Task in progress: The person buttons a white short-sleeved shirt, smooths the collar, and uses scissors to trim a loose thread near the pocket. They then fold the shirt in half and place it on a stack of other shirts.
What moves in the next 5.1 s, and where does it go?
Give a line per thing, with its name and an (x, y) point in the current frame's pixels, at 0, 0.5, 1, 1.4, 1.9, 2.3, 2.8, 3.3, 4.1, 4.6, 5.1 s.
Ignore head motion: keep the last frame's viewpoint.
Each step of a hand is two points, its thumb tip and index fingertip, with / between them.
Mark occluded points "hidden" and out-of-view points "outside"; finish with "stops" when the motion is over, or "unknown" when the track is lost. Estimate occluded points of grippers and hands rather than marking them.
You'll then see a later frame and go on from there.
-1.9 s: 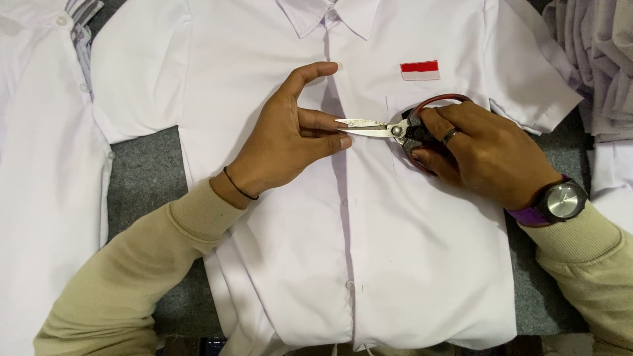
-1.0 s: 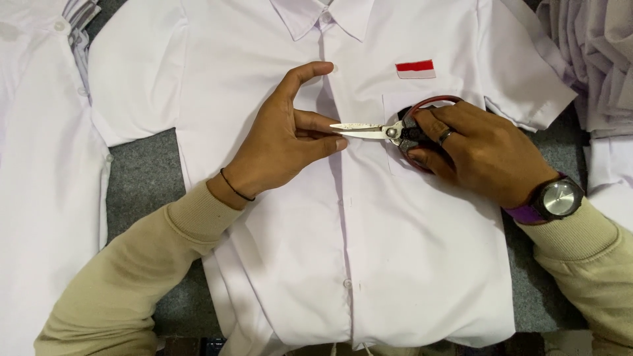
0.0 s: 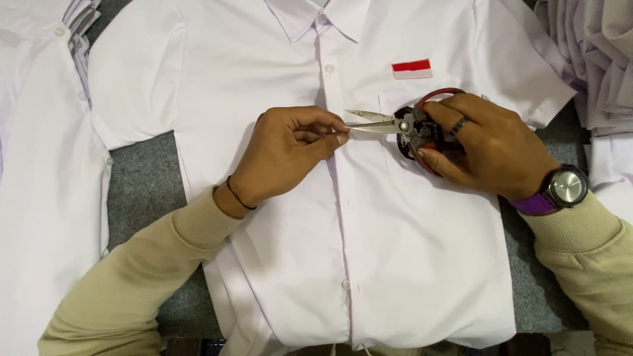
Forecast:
red-handled scissors: (417, 127) (415, 131) (411, 141) (410, 140) (410, 138) (404, 141) (393, 144) (394, 141) (391, 143) (389, 143) (395, 140)
left hand: (346, 137)/(348, 135) (333, 120)/(333, 124) (330, 138)/(335, 124) (328, 132)/(331, 133) (331, 129)/(335, 131) (326, 129)/(334, 133) (327, 126)/(329, 135) (330, 134)/(337, 134) (321, 129)/(328, 135) (310, 127)/(326, 135) (317, 114)/(324, 121)
right hand: (421, 151)/(425, 103) (420, 155)/(421, 107) (427, 162)/(418, 116) (425, 162)/(422, 118) (423, 162)/(419, 118) (417, 167)/(416, 125) (402, 166)/(411, 131) (401, 163)/(409, 128) (398, 166)/(406, 126) (397, 162)/(406, 128) (406, 160)/(405, 121)

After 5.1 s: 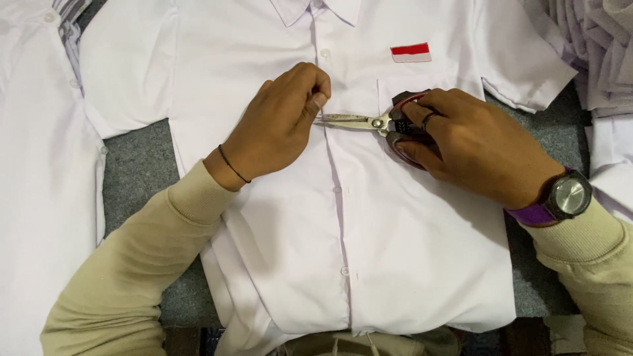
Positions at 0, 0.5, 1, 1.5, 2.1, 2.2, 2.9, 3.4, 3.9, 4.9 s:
red-handled scissors: (392, 125) (415, 118) (406, 129) (399, 129) (413, 136) (409, 138) (406, 137) (409, 137) stops
left hand: (312, 97)/(319, 104) (328, 120)/(334, 118) (315, 117)/(322, 122) (312, 110)/(319, 119) (322, 126)/(332, 121) (322, 126)/(332, 123) (319, 127)/(316, 114) (330, 127)/(318, 87) (335, 123)/(324, 137) (336, 124)/(327, 135)
right hand: (403, 144)/(402, 105) (428, 144)/(425, 96) (421, 154)/(419, 111) (410, 153)/(411, 112) (430, 162)/(425, 116) (427, 163)/(425, 119) (418, 162)/(412, 119) (424, 162)/(415, 120) (428, 165)/(416, 118) (429, 160)/(418, 117)

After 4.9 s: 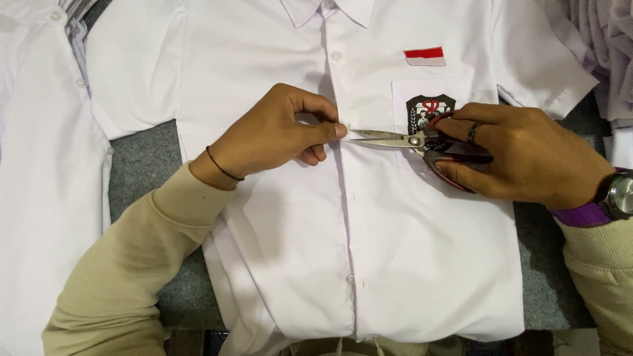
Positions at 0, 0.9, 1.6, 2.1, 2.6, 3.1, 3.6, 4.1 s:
red-handled scissors: (427, 142) (425, 142) (419, 134) (412, 139) (409, 143) (409, 144) (412, 143) (434, 127)
left hand: (348, 130)/(338, 141) (349, 131)/(339, 145) (349, 124)/(344, 142) (350, 120)/(333, 148) (349, 125)/(315, 151) (351, 127)/(313, 153) (348, 121)/(326, 147) (344, 122)/(342, 139)
right hand: (443, 168)/(432, 123) (444, 167)/(435, 118) (431, 152)/(435, 108) (421, 159)/(429, 118) (421, 161)/(427, 121) (419, 163)/(426, 123) (422, 163)/(426, 121) (444, 145)/(450, 101)

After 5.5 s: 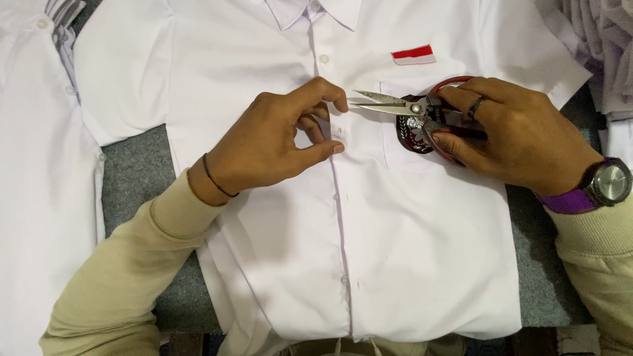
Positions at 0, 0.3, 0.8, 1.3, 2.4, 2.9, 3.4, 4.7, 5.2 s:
red-handled scissors: (428, 112) (430, 113) (421, 126) (412, 129) (401, 130) (391, 129) (384, 131) (381, 134) (379, 135)
left hand: (339, 147)/(341, 108) (340, 128)/(341, 132) (334, 114)/(334, 118) (334, 102)/(337, 113) (328, 112)/(322, 115) (320, 114)/(327, 115) (321, 112)/(327, 116) (311, 116)/(328, 121) (313, 118)/(328, 123)
right hand: (440, 138)/(442, 88) (439, 141)/(440, 89) (434, 150)/(428, 99) (425, 151)/(422, 104) (411, 149)/(416, 104) (395, 150)/(403, 105) (389, 150)/(397, 107) (387, 156)/(392, 112) (386, 158)/(389, 112)

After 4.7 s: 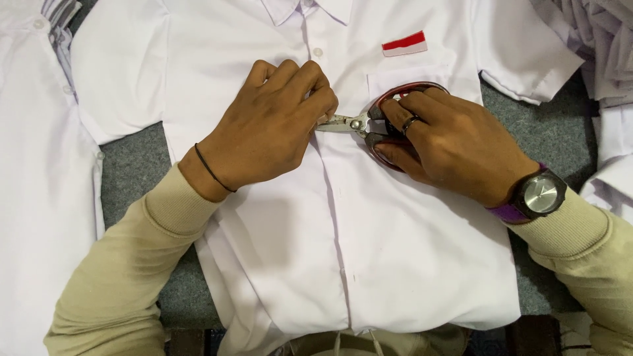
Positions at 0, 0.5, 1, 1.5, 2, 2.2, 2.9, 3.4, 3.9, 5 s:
red-handled scissors: (373, 125) (371, 125) (371, 127) (378, 123) (433, 49) (430, 52) (463, 34) (480, 40) (484, 45) (484, 45)
left hand: (303, 108)/(320, 112) (305, 109)/(320, 114) (296, 114)/(319, 119) (280, 92)/(296, 91) (399, 305)/(409, 300) outside (395, 158)/(385, 114) (329, 119)/(317, 133) (324, 121)/(315, 130) (323, 119)/(335, 130)
right hand: (380, 147)/(384, 103) (379, 148)/(381, 103) (376, 148)/(383, 105) (384, 142)/(389, 97) (432, 79)/(444, 40) (429, 79)/(443, 40) (458, 61)/(487, 19) (474, 63)/(503, 30) (344, 126)/(347, 98) (336, 133)/(338, 117)

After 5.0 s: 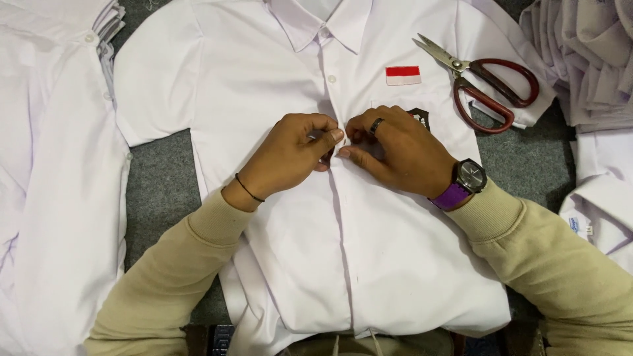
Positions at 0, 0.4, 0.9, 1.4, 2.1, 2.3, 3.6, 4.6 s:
left hand: (335, 135)/(344, 144) (337, 136)/(346, 145) (338, 139)/(347, 147) (339, 144)/(353, 143) (337, 147)/(342, 129) (337, 144)/(336, 133) (339, 143)/(348, 138) (338, 138)/(338, 133)
right hand: (346, 147)/(348, 133) (358, 130)/(350, 137) (349, 156)/(350, 137) (354, 153)/(363, 133) (370, 136)/(364, 117) (372, 140)/(360, 131) (363, 139)/(353, 128) (363, 144)/(354, 121)

